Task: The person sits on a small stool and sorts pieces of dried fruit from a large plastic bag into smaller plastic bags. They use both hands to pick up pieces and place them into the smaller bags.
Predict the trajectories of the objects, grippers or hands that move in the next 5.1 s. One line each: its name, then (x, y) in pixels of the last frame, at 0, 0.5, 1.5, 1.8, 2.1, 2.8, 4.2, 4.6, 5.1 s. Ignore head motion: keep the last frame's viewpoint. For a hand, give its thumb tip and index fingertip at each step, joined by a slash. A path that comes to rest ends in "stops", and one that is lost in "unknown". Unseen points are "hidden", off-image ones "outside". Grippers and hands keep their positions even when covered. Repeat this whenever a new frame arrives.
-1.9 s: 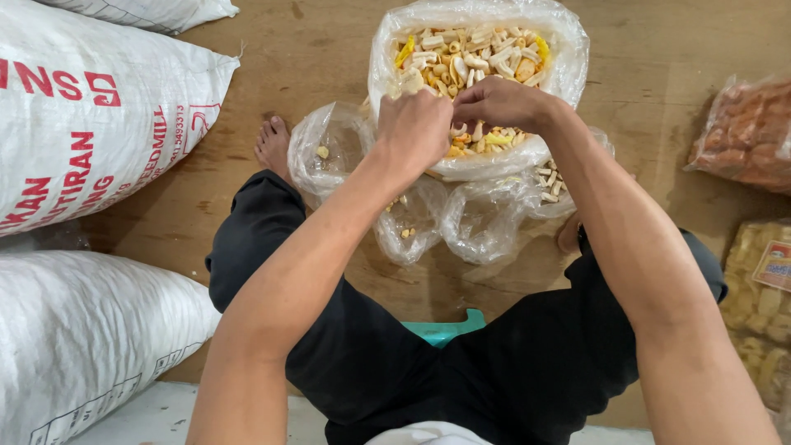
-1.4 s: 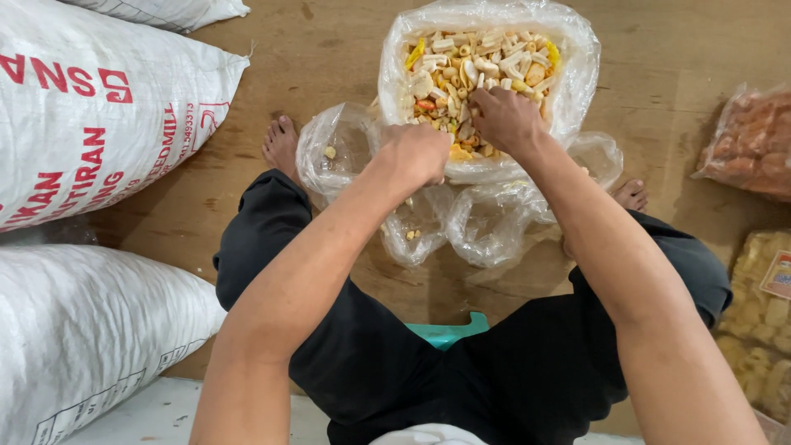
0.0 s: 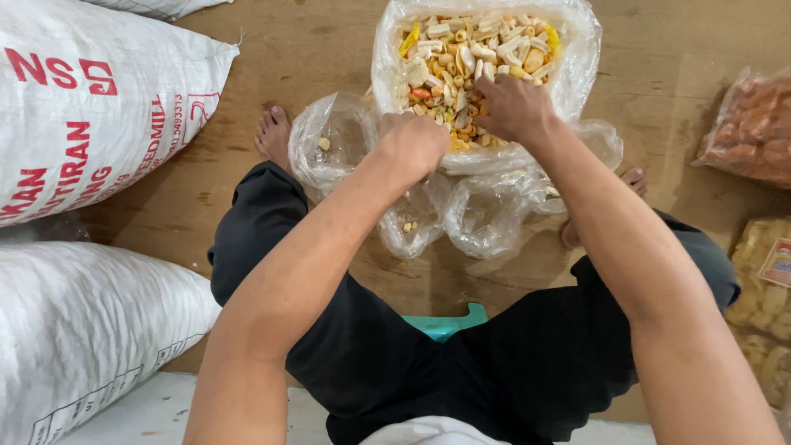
left hand: (414, 158)/(412, 169) (424, 135)/(426, 143) (424, 159)/(425, 160) (425, 158)/(421, 163) (428, 141)/(428, 155) (425, 127)/(436, 133) (453, 144)/(450, 142) (433, 191)/(429, 198) (415, 182)/(413, 185)
right hand: (477, 118)/(482, 94) (458, 108)/(471, 104) (478, 128)/(477, 121) (480, 130)/(485, 126) (481, 120)/(492, 122) (464, 94)/(467, 106) (477, 146)/(466, 141) (501, 122)/(496, 103) (491, 110)/(485, 103)

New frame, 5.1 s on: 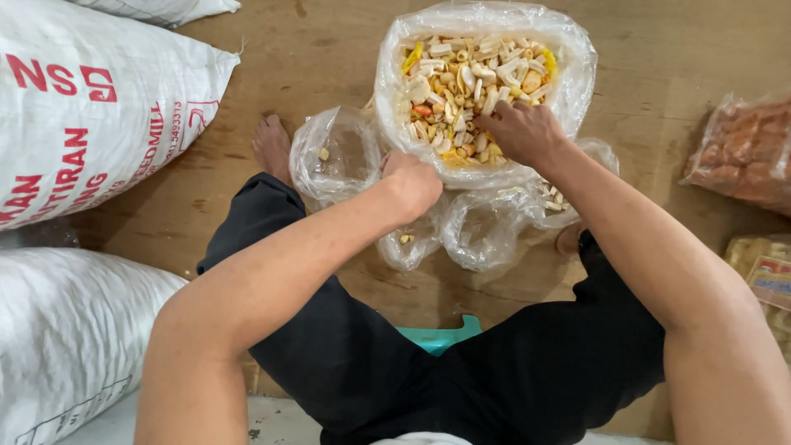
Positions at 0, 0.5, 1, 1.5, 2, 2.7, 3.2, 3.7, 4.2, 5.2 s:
thin curved orange dried fruit strip: hidden hidden (473, 152) (428, 221) hidden hidden hidden hidden hidden hidden
left hand: (416, 197)/(413, 201) (422, 199)/(414, 185) (459, 186)/(439, 164) (421, 214)/(416, 208) (413, 198)/(410, 207) (427, 174)/(416, 165) (439, 205)/(434, 191) (401, 216)/(398, 198) (428, 197)/(422, 177) (443, 140)/(437, 130)
right hand: (490, 129)/(484, 122) (498, 128)/(498, 128) (472, 166)/(465, 156) (489, 149)/(481, 148) (480, 141)/(479, 140) (453, 133)/(447, 134) (456, 191)/(469, 198) (468, 133)/(470, 122) (474, 138)/(471, 131) (591, 160)/(592, 146)

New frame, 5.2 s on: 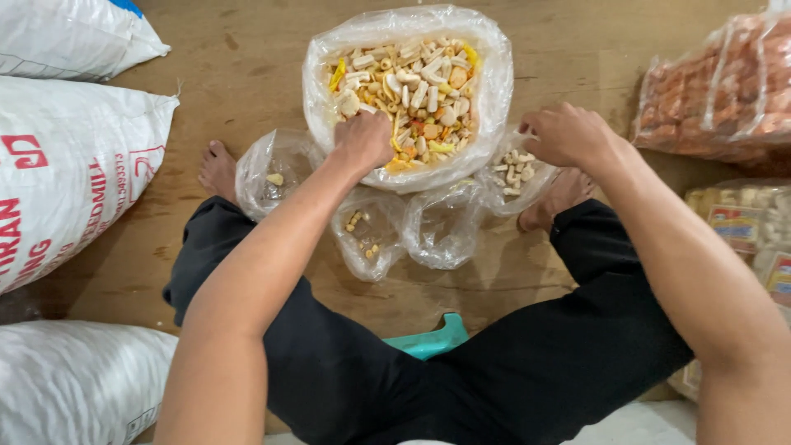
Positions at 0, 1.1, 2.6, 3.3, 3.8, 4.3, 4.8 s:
left hand: (385, 149)/(378, 140) (395, 149)/(392, 152) (379, 149)/(385, 155) (455, 113)/(447, 126) (408, 137)/(408, 137) (418, 158)/(412, 154) (469, 100)/(452, 118)
right hand: (526, 144)/(526, 130) (536, 152)/(539, 138) (547, 144)/(566, 143) (458, 148)/(460, 111) (534, 164)/(547, 161) (506, 139)/(511, 130) (461, 115)/(476, 105)

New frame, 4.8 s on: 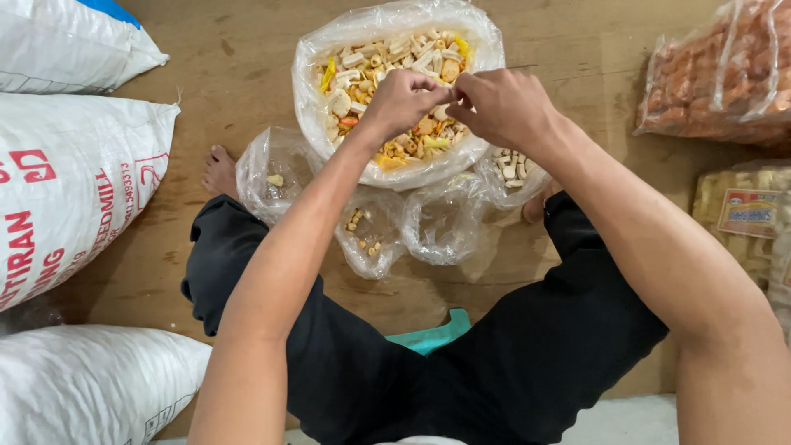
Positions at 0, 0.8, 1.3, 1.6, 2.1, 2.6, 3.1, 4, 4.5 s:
white dried fruit stick: hidden (405, 75) (416, 74) (431, 71) hidden hidden hidden hidden hidden
left hand: (457, 93)/(440, 112) (399, 103)/(419, 89) (412, 71)/(413, 71) (458, 89)/(456, 72) (376, 114)/(381, 96) (447, 89)/(440, 101) (414, 91)/(411, 106) (401, 121)/(396, 104) (397, 115)/(394, 117)
right hand: (450, 109)/(465, 98) (496, 147)/(511, 141) (463, 126)/(464, 97) (451, 109)/(463, 94) (512, 138)/(506, 107) (462, 120)/(436, 73) (501, 136)/(500, 125) (456, 121)/(450, 104) (454, 123)/(446, 107)

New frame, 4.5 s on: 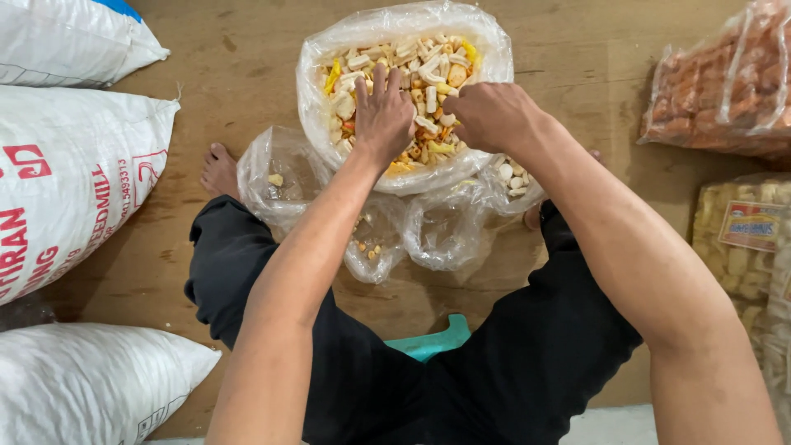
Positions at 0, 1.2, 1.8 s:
left hand: (401, 118)/(398, 120) (436, 109)/(441, 120) (408, 129)/(438, 88)
right hand: (461, 128)/(453, 112) (476, 134)/(473, 105) (549, 126)/(556, 143)

